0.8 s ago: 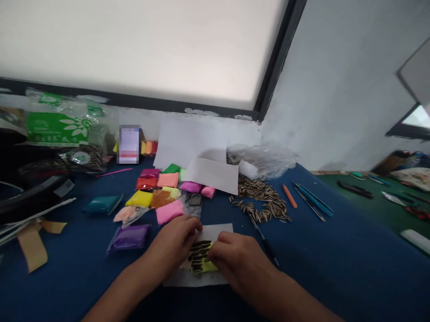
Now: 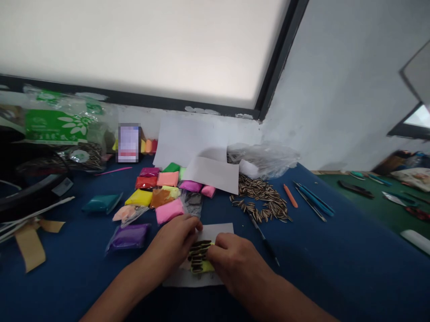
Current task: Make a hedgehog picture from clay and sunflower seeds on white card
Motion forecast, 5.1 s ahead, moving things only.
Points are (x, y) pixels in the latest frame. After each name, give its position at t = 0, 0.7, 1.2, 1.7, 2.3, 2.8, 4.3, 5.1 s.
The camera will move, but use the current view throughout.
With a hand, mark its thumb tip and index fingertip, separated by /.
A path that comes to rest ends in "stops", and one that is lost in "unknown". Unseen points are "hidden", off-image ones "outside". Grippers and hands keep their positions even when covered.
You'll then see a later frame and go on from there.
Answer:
striped sunflower seed: hidden hidden hidden hidden hidden (231, 199) (231, 213) (220, 230)
left hand: (191, 233)/(200, 233) (191, 233)/(200, 233) (191, 232)/(205, 229) (191, 232)/(205, 229) (190, 234)/(205, 224) (191, 233)/(206, 228) stops
right hand: (214, 259)/(214, 268) (212, 254)/(215, 261) (241, 208)/(237, 208) (236, 209)/(233, 211) (228, 226)/(223, 228) (236, 204)/(232, 203) (233, 209)/(229, 212) (224, 230)/(217, 235)

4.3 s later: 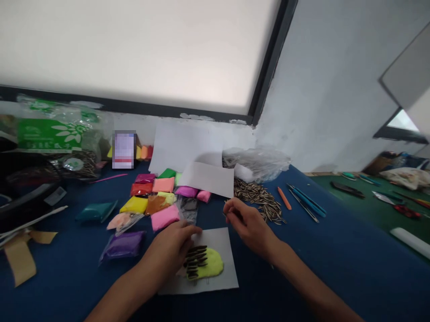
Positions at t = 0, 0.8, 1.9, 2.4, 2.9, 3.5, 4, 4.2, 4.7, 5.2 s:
striped sunflower seed: (226, 217) (215, 235) (209, 248) stops
striped sunflower seed: hidden hidden hidden hidden hidden hidden hidden (233, 210) (219, 237) (210, 251)
left hand: (187, 238)/(201, 233) (186, 240)/(201, 234) (187, 241)/(194, 246) stops
right hand: (228, 213)/(224, 216) (219, 234)/(212, 239) (218, 247)/(211, 252) (216, 247)/(210, 251) (213, 246)/(210, 254) (215, 241)/(214, 245) (237, 216)/(234, 220) (239, 215)/(234, 219) (226, 237)/(217, 240) (216, 247)/(212, 253)

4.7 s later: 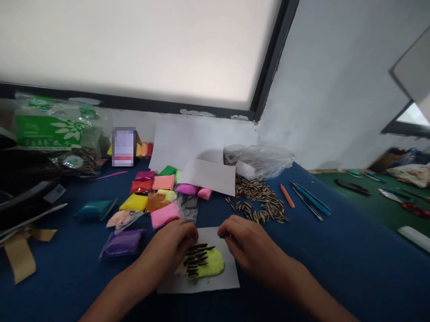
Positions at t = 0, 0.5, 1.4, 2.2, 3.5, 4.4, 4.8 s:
striped sunflower seed: (220, 236) (211, 250) (206, 252) stops
striped sunflower seed: hidden hidden hidden (231, 206) (229, 217) (211, 252) (208, 254)
right hand: (227, 236)/(218, 239) (217, 246)/(213, 252) (216, 253)/(215, 260) (237, 212)/(232, 213) (233, 216)/(229, 218) (218, 250)/(212, 256) (213, 250)/(211, 257)

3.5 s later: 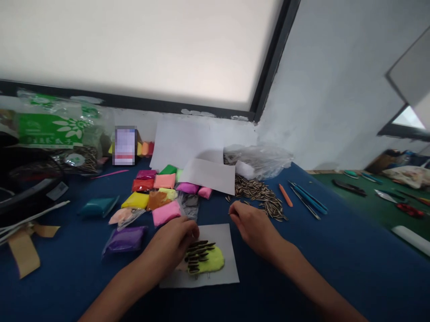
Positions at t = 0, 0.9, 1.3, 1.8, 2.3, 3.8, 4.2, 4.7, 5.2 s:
striped sunflower seed: (230, 215) (212, 248) (209, 250) (208, 250) hidden (211, 251) stops
striped sunflower seed: hidden hidden hidden hidden hidden (237, 204) (237, 206) (229, 219) (220, 241)
right hand: (234, 214)/(229, 216) (219, 246)/(213, 252) (214, 247)/(212, 253) (214, 248)/(214, 256) (213, 250)/(215, 257) (244, 209)/(241, 210) (242, 209)/(240, 212) (232, 215)/(229, 220) (223, 247)/(214, 241)

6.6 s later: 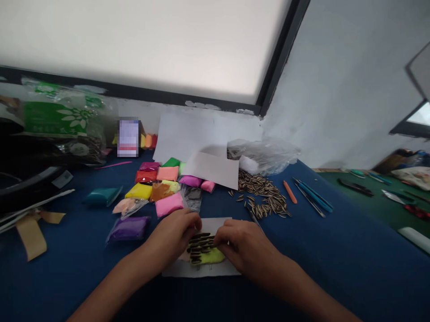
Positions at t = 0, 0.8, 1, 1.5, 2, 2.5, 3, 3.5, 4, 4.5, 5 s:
right hand: (220, 243)/(216, 252) (217, 246)/(220, 256) (216, 244)/(217, 253) (217, 246)/(217, 253) (226, 230)/(226, 239) (223, 235)/(220, 241) (223, 237)/(218, 241) (222, 235)/(219, 243) (219, 233)/(220, 242) (220, 234)/(221, 243) (248, 204)/(244, 204)

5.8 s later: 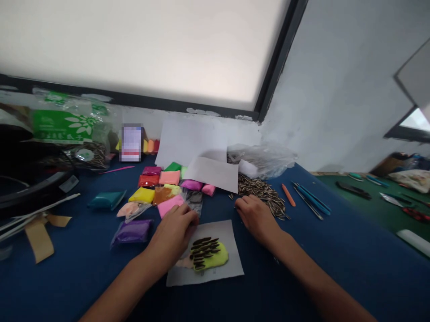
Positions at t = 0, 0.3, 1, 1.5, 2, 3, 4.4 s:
striped sunflower seed: (236, 207) (233, 211) (225, 221) (217, 245) (214, 248) hidden (213, 251)
right hand: (240, 206)/(236, 210) (238, 211)/(232, 212) (229, 221)/(221, 220) (223, 241)/(224, 252) (220, 243)/(219, 254) (219, 250)/(218, 255) (234, 210)/(233, 214)

